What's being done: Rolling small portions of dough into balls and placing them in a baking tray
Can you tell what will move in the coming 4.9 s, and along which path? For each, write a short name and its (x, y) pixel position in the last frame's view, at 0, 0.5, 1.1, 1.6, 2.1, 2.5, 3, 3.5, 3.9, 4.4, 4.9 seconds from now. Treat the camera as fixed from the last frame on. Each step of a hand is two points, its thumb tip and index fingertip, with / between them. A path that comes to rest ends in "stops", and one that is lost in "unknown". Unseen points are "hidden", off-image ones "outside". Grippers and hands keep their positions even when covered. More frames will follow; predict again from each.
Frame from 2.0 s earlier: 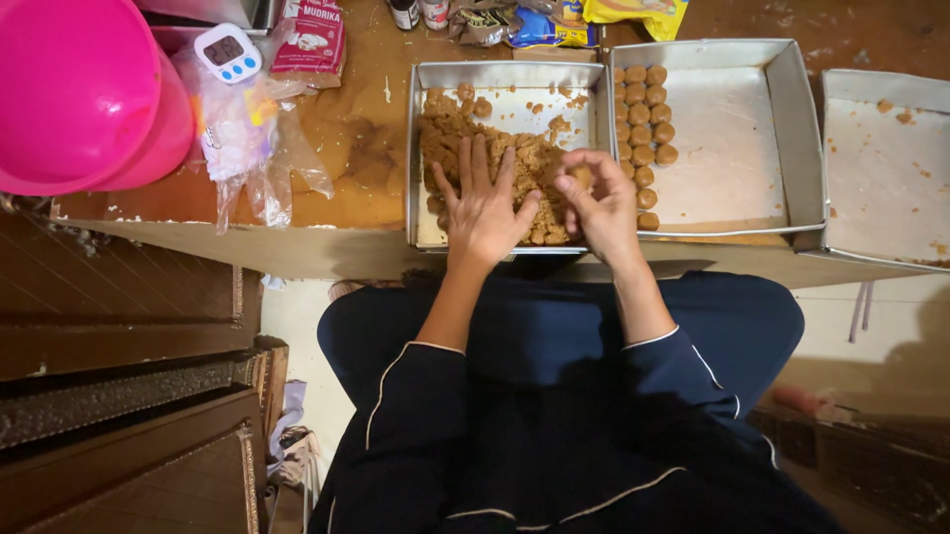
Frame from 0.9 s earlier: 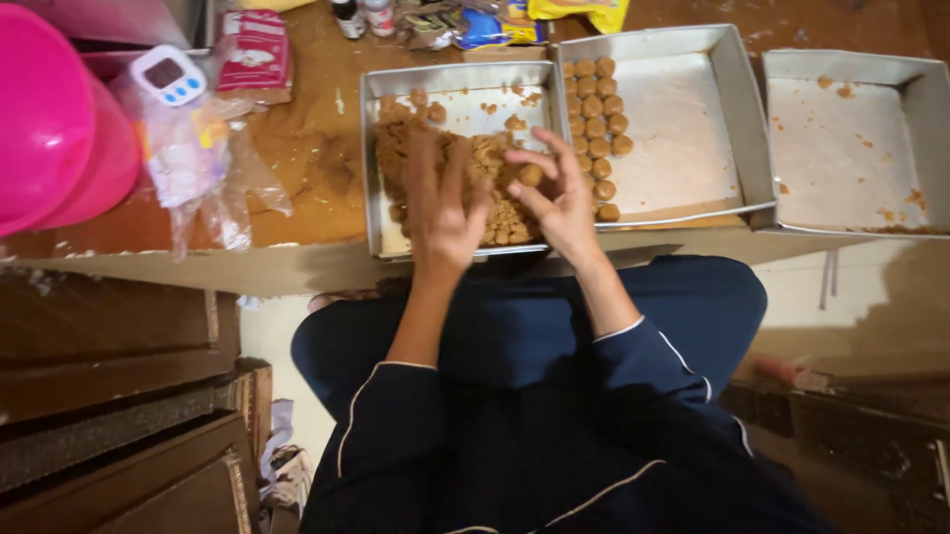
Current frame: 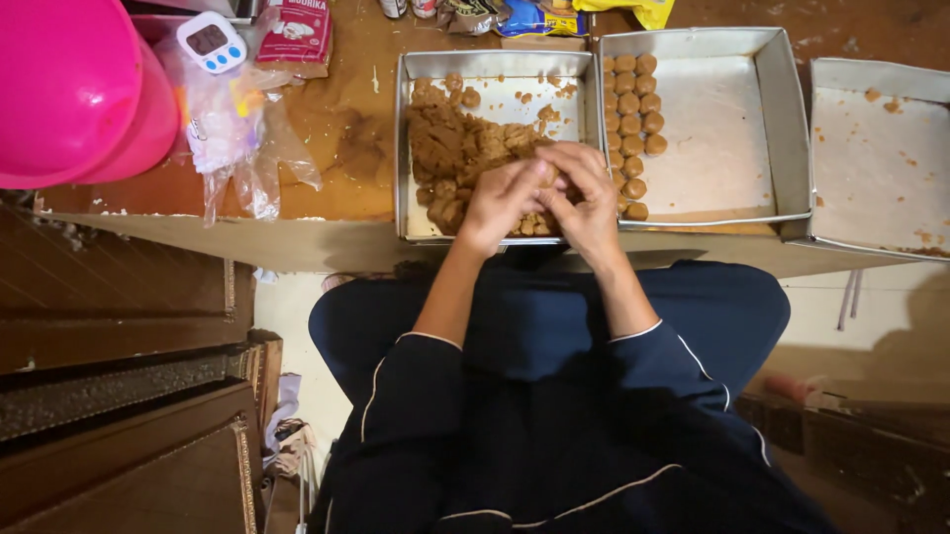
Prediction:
left hand: (541, 159)/(550, 160) (558, 180)/(553, 160) (536, 162)/(553, 147) (540, 159)/(546, 154) (558, 173)/(561, 158) (558, 178)/(557, 158) (530, 161)/(543, 151) (543, 177)/(524, 121) (532, 164)/(519, 113) (542, 167)/(529, 123) (513, 152)/(522, 122)
right hand: (527, 189)/(539, 152) (537, 183)/(537, 156) (528, 187)/(560, 138) (534, 186)/(545, 155) (530, 183)/(552, 162) (530, 181)/(546, 159) (534, 180)/(540, 145) (538, 180)/(544, 156) (531, 181)/(544, 144) (531, 185)/(538, 151) (539, 179)/(553, 147)

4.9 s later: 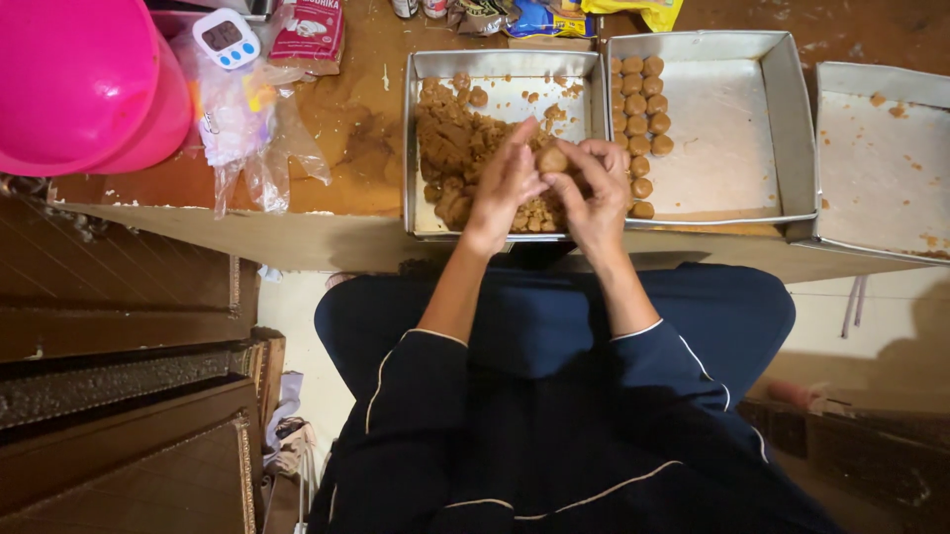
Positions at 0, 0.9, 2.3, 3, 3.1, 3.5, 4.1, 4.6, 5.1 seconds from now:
small brown dough ball: (552, 160) (663, 155) (658, 162) stops
left hand: (524, 148)/(532, 119) (549, 172)/(543, 133) (544, 173)/(505, 117) (543, 179)/(504, 137) (544, 178)/(505, 138) (538, 180)/(498, 132) (535, 186)/(488, 111) stops
right hand: (549, 175)/(563, 143) (638, 141)/(658, 128) (566, 164)/(565, 145) (561, 170)/(564, 138) (558, 159)/(550, 138) (504, 126)/(526, 127) (499, 141)/(522, 122) (503, 152)/(522, 129) (504, 150)/(517, 138)

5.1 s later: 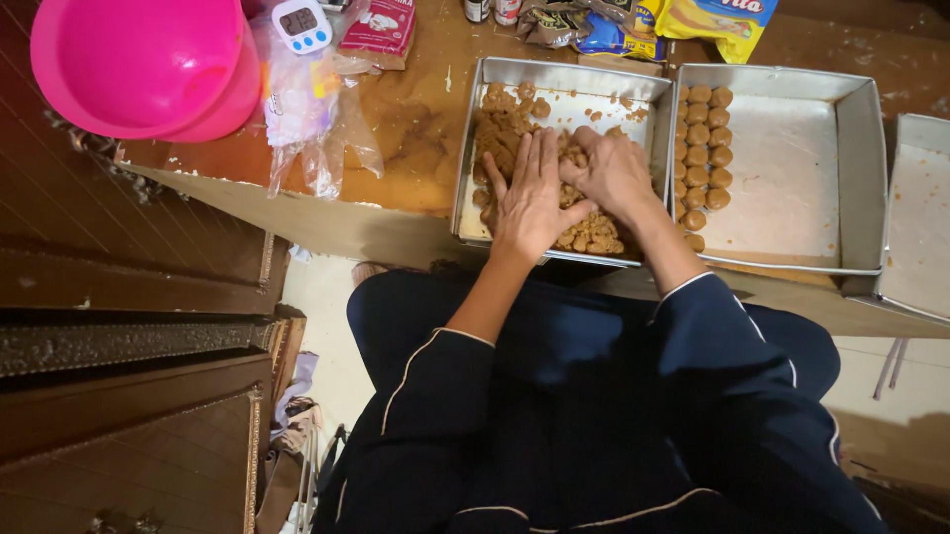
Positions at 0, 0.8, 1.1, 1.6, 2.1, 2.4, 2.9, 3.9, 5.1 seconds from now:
small brown dough ball: hidden hidden hidden (633, 203) (623, 198) (636, 196) hidden hidden (604, 192)
left hand: (592, 208)/(551, 130) (598, 206)/(591, 171) (595, 198)/(601, 167) (599, 211)/(599, 182) (598, 205)/(597, 180) (596, 206)/(592, 185) (596, 208)/(589, 181) (598, 209)/(589, 178) (598, 211)/(583, 192)
right hand: (560, 166)/(574, 155) (587, 213)/(595, 180) (608, 220)/(603, 188) (617, 191)/(604, 180) (604, 190)/(604, 182) (624, 177)/(613, 170) (620, 186)/(610, 206) (629, 190)/(616, 220) (592, 201)/(601, 175)

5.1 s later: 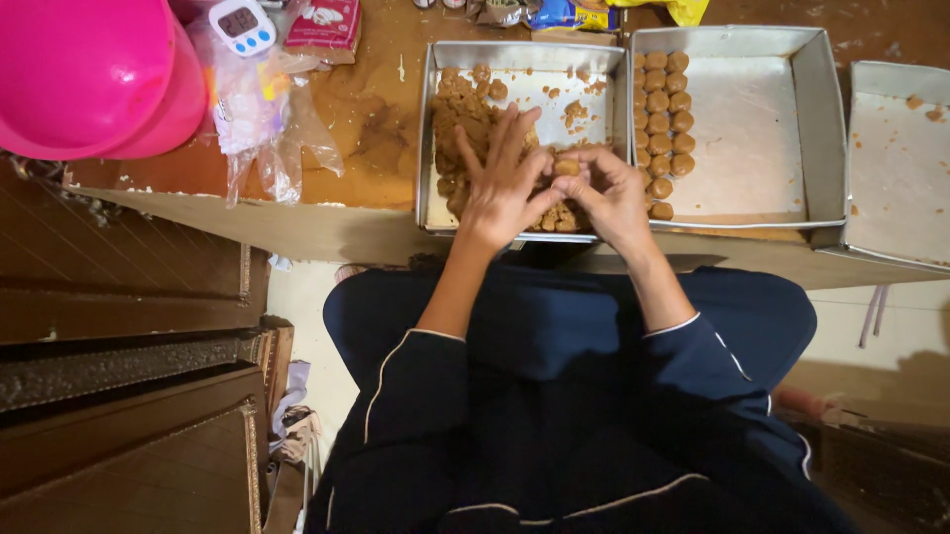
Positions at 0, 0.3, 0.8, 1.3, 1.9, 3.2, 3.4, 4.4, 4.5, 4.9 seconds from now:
small brown dough ball: (567, 168) (573, 173) (599, 161) (599, 161) (580, 181) (607, 171) (607, 162) stops
left hand: (563, 188)/(546, 170) (561, 186)/(554, 171) (552, 180)/(543, 169) (542, 169)/(545, 156) (557, 192)/(541, 181) (535, 167)/(534, 140) (536, 166)/(533, 142) (542, 167)/(536, 145) stops
right hand: (555, 178)/(562, 150) (561, 177)/(564, 159) (596, 153)/(583, 143) (593, 152)/(584, 142) (554, 180)/(553, 179) (594, 164)/(577, 148) (602, 153)/(593, 135) (595, 157)/(602, 128) (603, 157)/(602, 135) (609, 150)/(600, 126)

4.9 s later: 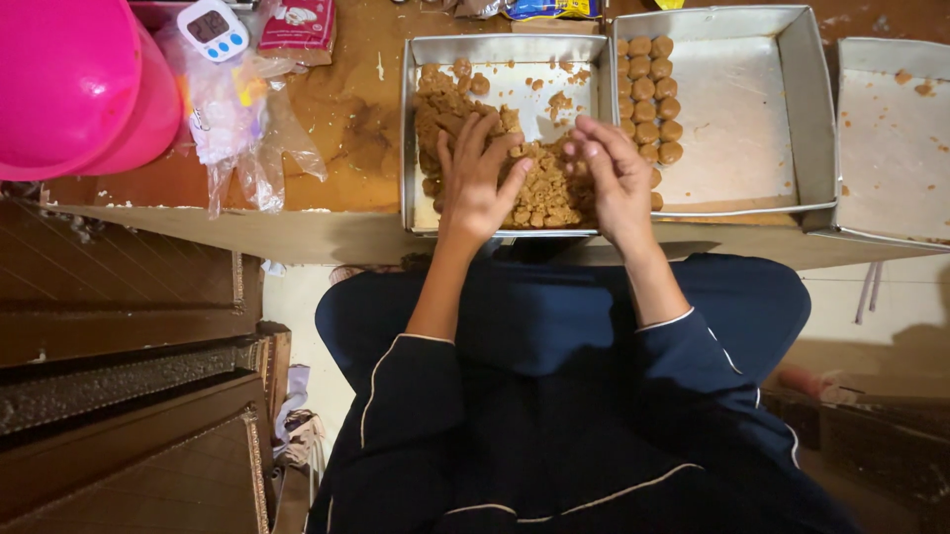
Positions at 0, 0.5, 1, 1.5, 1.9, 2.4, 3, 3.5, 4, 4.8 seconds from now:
small brown dough ball: (597, 151) (595, 154) (610, 137) (591, 136) (593, 137) (602, 154) (587, 168) (601, 160) (590, 156) (587, 160)
left hand: (530, 163)/(519, 140) (531, 161)/(516, 138) (597, 176)/(590, 134) (600, 148)/(600, 119) (596, 126)/(599, 128) (603, 143)/(606, 143) (615, 177)/(610, 160) (602, 160)/(593, 145) (609, 156)/(607, 149) (611, 172)/(597, 145)
right hand: (592, 144)/(582, 119) (602, 128)/(584, 128) (618, 128)/(608, 108) (603, 137)/(587, 108) (580, 157)/(617, 82) (584, 178)/(594, 131) (575, 180)/(585, 134) (577, 170)/(593, 138) stops

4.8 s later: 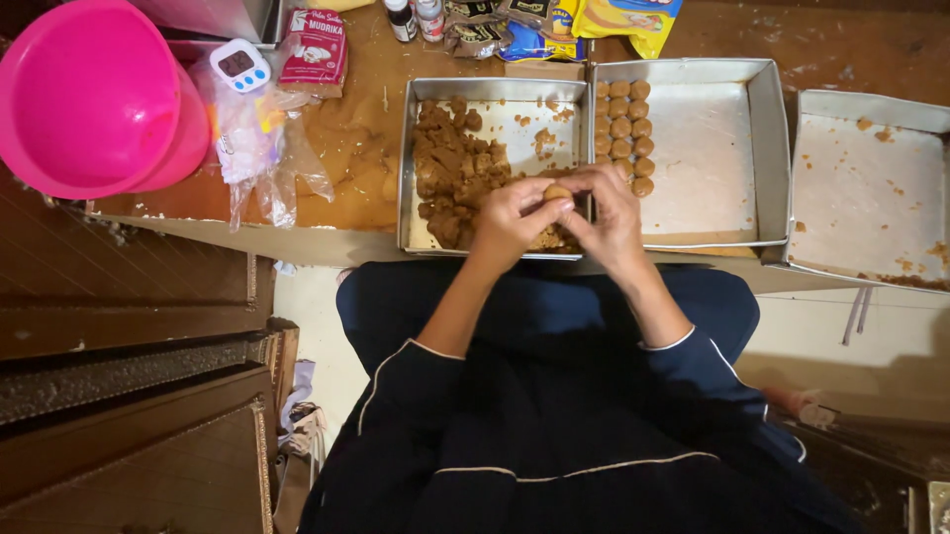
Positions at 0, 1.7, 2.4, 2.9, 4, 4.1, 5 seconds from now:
small brown dough ball: (557, 194) (563, 194) (664, 204) (641, 202) stops
left hand: (577, 205)/(567, 180) (558, 186)/(569, 172) (540, 205)/(535, 173) (487, 179)/(484, 152) (522, 205)/(518, 176) stops
right hand: (548, 205)/(561, 182) (548, 206)/(559, 176) (658, 212)/(669, 191) (646, 216)/(650, 200) (518, 203)/(517, 186) (524, 195)/(519, 184) (531, 205)/(527, 191)

